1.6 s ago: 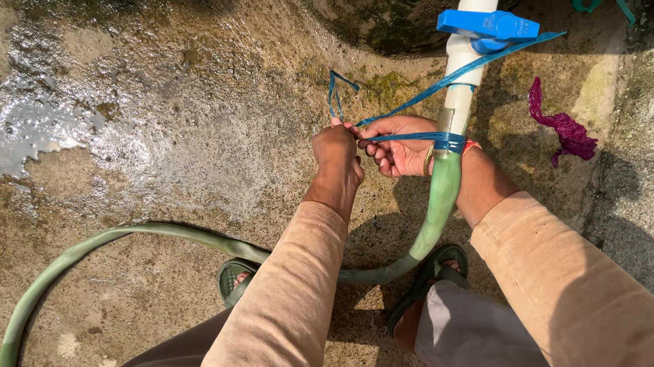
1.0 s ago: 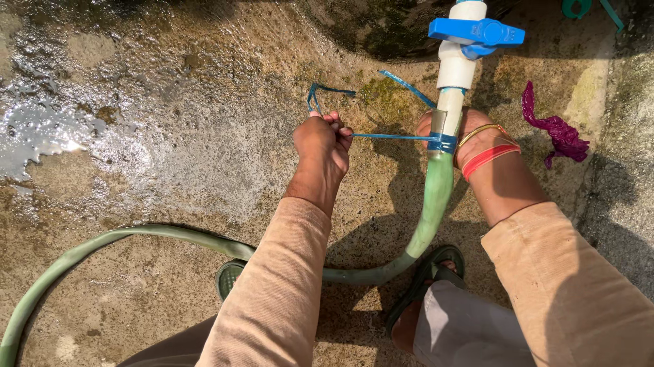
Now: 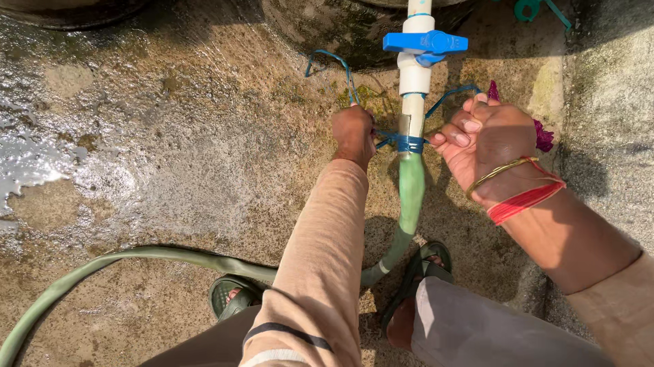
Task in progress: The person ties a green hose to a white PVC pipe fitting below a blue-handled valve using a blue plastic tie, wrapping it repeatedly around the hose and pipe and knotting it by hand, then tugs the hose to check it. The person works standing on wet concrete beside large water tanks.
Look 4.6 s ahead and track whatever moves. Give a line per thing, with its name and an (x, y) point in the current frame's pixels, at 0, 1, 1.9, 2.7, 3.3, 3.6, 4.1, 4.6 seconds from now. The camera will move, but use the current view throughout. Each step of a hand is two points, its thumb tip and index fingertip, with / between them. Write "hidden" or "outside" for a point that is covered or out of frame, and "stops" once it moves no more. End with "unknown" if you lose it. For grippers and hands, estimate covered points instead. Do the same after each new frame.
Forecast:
blue plastic tie: (409, 144) (390, 149) (471, 79) (386, 134) (391, 148) (396, 150) (403, 152) (388, 149)
left hand: (358, 95)/(371, 109) (362, 139)/(350, 147) (476, 93)/(448, 106) (257, 47)/(263, 100) (341, 76)/(352, 102) (348, 83)/(360, 104) (349, 79)/(358, 100) (362, 114)/(341, 120)
right hand: (472, 99)/(474, 103) (417, 116)/(428, 114) (459, 87)/(448, 95) (458, 88)/(461, 102) (457, 94)/(453, 101) (469, 102)/(468, 103) (361, 122)/(358, 139) (398, 119)/(390, 121)

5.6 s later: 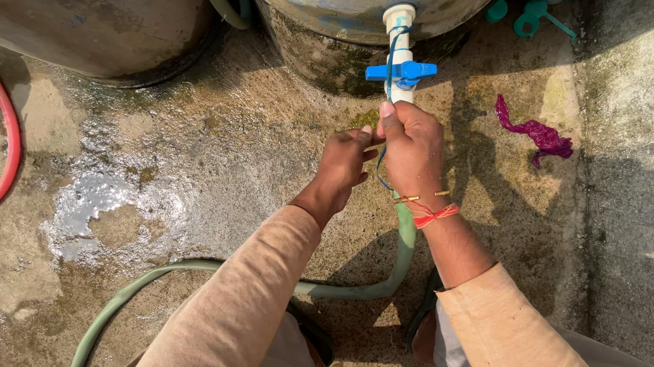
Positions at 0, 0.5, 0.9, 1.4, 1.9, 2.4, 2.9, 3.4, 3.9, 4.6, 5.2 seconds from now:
blue plastic tie: (389, 87) (349, 82) (404, 150) (405, 149) (408, 147) (414, 150) (415, 150) (416, 151) (414, 149) (412, 160) (417, 162)
left hand: (373, 120)/(383, 138) (316, 85)/(313, 105) (318, 90)/(318, 108) (314, 103)/(314, 120) (323, 105)/(323, 118) (329, 109)/(330, 122) (329, 110)/(331, 122) (329, 112)/(330, 124) (328, 114)/(327, 125) (359, 106)/(345, 132) (397, 164)/(365, 146)
right hand: (385, 106)/(383, 132) (351, 142)/(366, 150) (418, 186)/(414, 131) (447, 140)/(469, 157) (414, 156)/(425, 171) (388, 112)/(372, 126) (358, 210)/(362, 218) (461, 159)/(424, 180) (455, 141)/(477, 167) (380, 134)/(374, 141) (383, 132)/(390, 120)

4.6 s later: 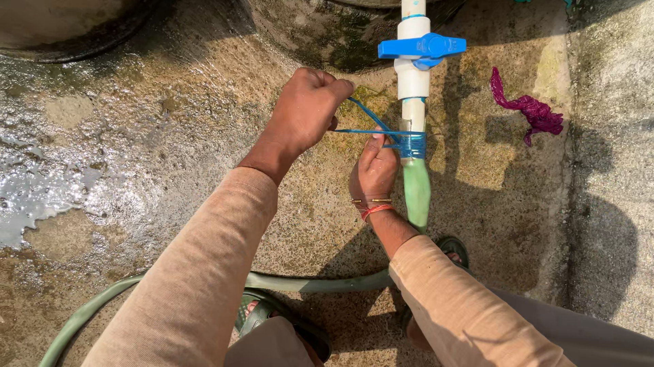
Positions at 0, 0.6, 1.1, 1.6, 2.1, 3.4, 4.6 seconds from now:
blue plastic tie: (411, 145) (414, 146) (421, 142) (426, 141) (425, 140) (403, 137) (398, 144)
left hand: (352, 84)/(335, 115) (393, 149)/(357, 130) (399, 137)/(372, 128) (403, 144)/(381, 137) (394, 140)/(380, 132) (292, 110)/(306, 135) (439, 122)/(470, 116)
right hand: (374, 116)/(365, 124) (374, 113)/(381, 99) (387, 127)/(386, 130) (367, 248)/(395, 268) (424, 132)/(400, 148) (445, 112)/(445, 122) (447, 133)/(449, 130)

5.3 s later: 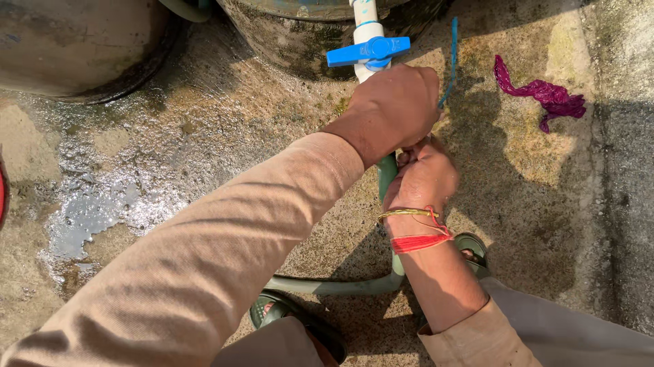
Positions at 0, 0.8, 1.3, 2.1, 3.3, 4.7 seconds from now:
blue plastic tie: (450, 82) (398, 97) (387, 127) (365, 137) (400, 138) (397, 136)
left hand: (431, 107)/(416, 92) (393, 118)/(393, 125) (368, 107)/(379, 120) (369, 104)/(383, 117) (366, 120)/(370, 126) (346, 115)/(362, 129)
right hand: (417, 135)/(419, 135) (427, 125)/(417, 128) (386, 147)/(389, 138) (387, 146)/(378, 133) (374, 109)/(376, 125) (436, 109)/(487, 78)

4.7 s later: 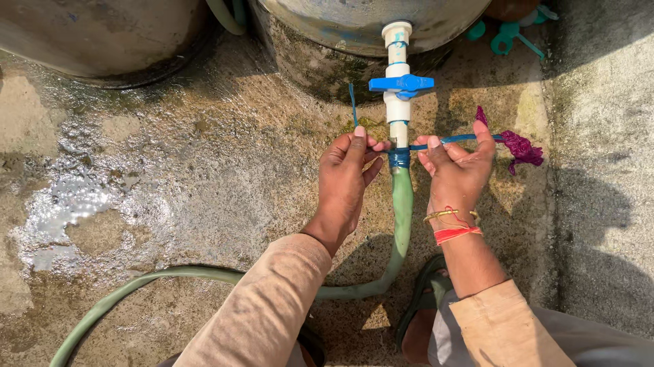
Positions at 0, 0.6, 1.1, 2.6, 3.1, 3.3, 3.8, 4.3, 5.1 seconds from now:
blue plastic tie: (399, 157) (401, 157) (401, 157) (402, 159) (367, 147) (386, 147) (396, 140) (405, 152) (400, 157)
left hand: (360, 132)/(372, 146) (362, 127)/(368, 146) (384, 157)/(373, 168) (389, 154)/(365, 159) (378, 150)/(354, 154) (379, 157)/(362, 138) (397, 156)/(393, 148) (405, 160)/(401, 148) (376, 133)/(389, 157)
right hand: (433, 139)/(475, 121) (428, 132)/(483, 102) (429, 141)/(429, 128) (407, 169)/(410, 136) (390, 160)/(390, 154) (398, 153)/(399, 151) (403, 149)/(403, 142) (413, 145)/(412, 142) (416, 134)/(420, 131)

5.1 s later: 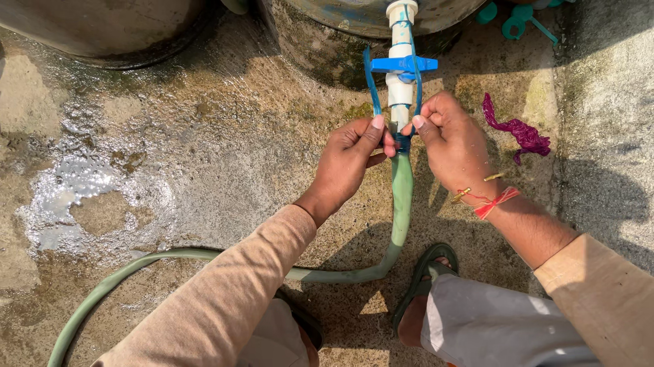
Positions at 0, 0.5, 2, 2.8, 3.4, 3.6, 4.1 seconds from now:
left hand: (378, 118)/(390, 143) (360, 108)/(372, 129) (379, 111)/(389, 119) (369, 90)/(381, 111) (360, 87)/(372, 109) (359, 95)/(371, 116) (365, 91)/(377, 114)
right hand: (419, 119)/(423, 116) (424, 118)/(427, 118) (423, 118)/(425, 114) (396, 136)/(394, 130) (414, 149)/(397, 167) (407, 152)/(373, 176) (424, 164)/(423, 167)

